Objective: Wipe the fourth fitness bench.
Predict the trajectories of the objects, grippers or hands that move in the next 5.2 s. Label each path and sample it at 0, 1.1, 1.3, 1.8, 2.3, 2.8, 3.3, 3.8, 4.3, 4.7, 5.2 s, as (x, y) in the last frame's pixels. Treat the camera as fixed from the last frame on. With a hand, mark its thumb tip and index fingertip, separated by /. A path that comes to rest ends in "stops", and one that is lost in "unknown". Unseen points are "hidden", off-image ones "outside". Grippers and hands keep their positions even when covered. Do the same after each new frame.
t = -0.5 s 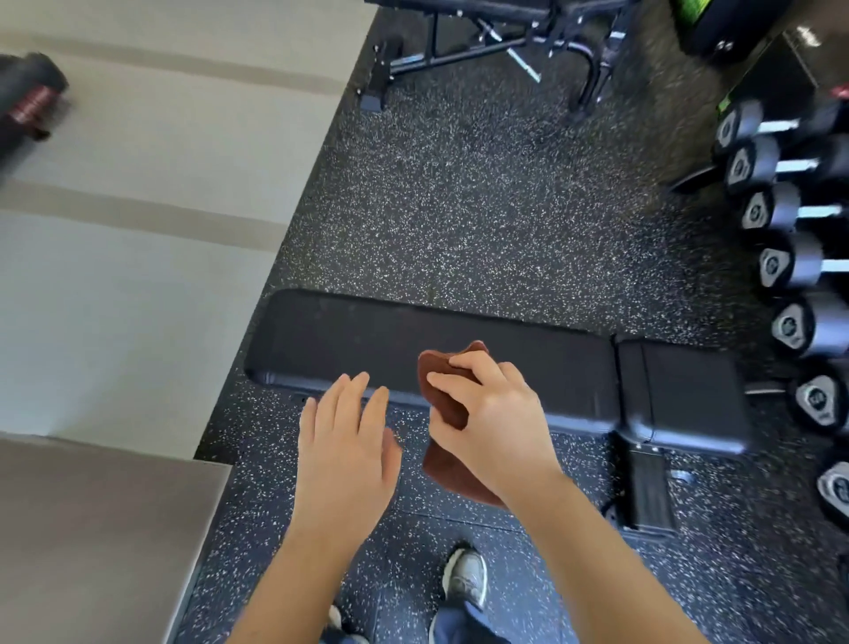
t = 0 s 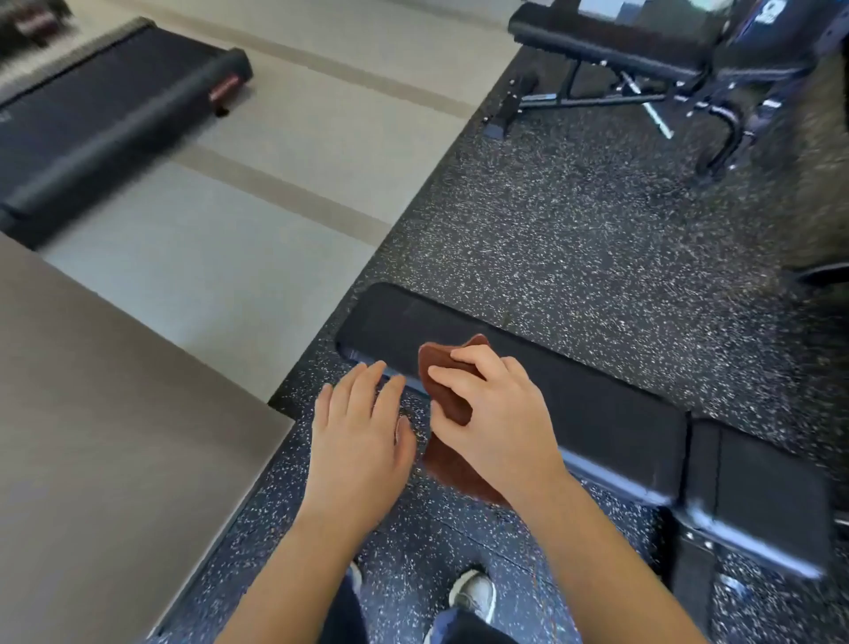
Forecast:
brown towel: (459, 418) (290, 157) (316, 122) (348, 65) outside (448, 4) outside outside outside outside outside
left hand: (400, 416)/(393, 387) (261, 157)/(271, 151) (283, 119)/(292, 115) (307, 57)/(320, 58) outside outside outside outside outside outside outside
right hand: (435, 396)/(430, 379) (277, 144)/(289, 146) (306, 111)/(315, 112) (347, 64)/(355, 55) outside outside outside outside outside outside outside

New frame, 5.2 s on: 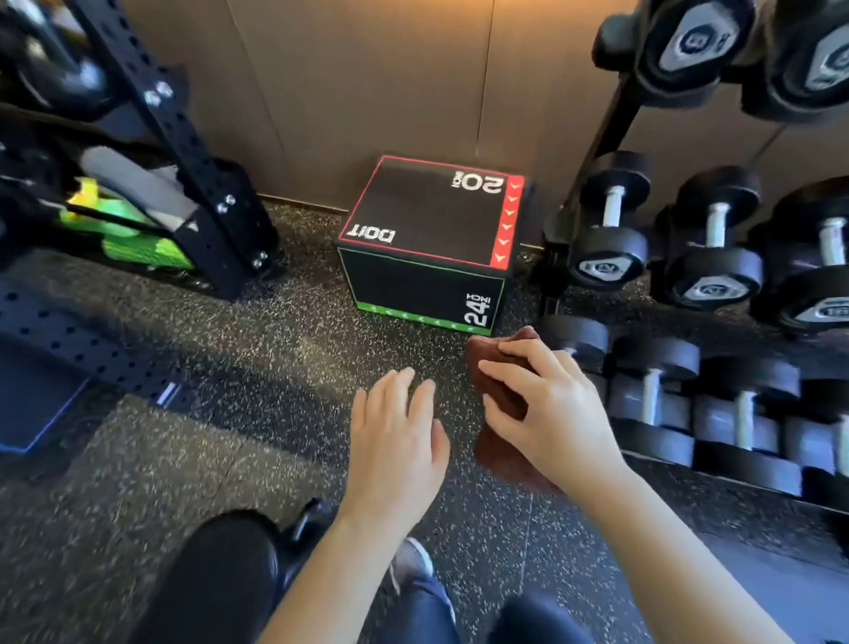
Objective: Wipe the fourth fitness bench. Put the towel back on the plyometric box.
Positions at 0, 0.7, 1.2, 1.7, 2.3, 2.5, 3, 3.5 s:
brown towel: (507, 408) (475, 167) (457, 115) (467, 143) (481, 198) (491, 190) (494, 177) (496, 178)
left hand: (427, 432)/(420, 391) (444, 183)/(445, 161) (424, 104)/(430, 101) (431, 150)/(439, 139) (444, 201)/(450, 191) (463, 187)/(468, 179) (474, 188)/(479, 177) (473, 190)/(476, 177)
right hand: (487, 396)/(483, 370) (468, 160)/(471, 150) (451, 105)/(456, 108) (462, 137)/(467, 138) (476, 199)/(480, 192) (487, 190)/(490, 183) (484, 183)/(492, 171) (480, 197)/(490, 188)

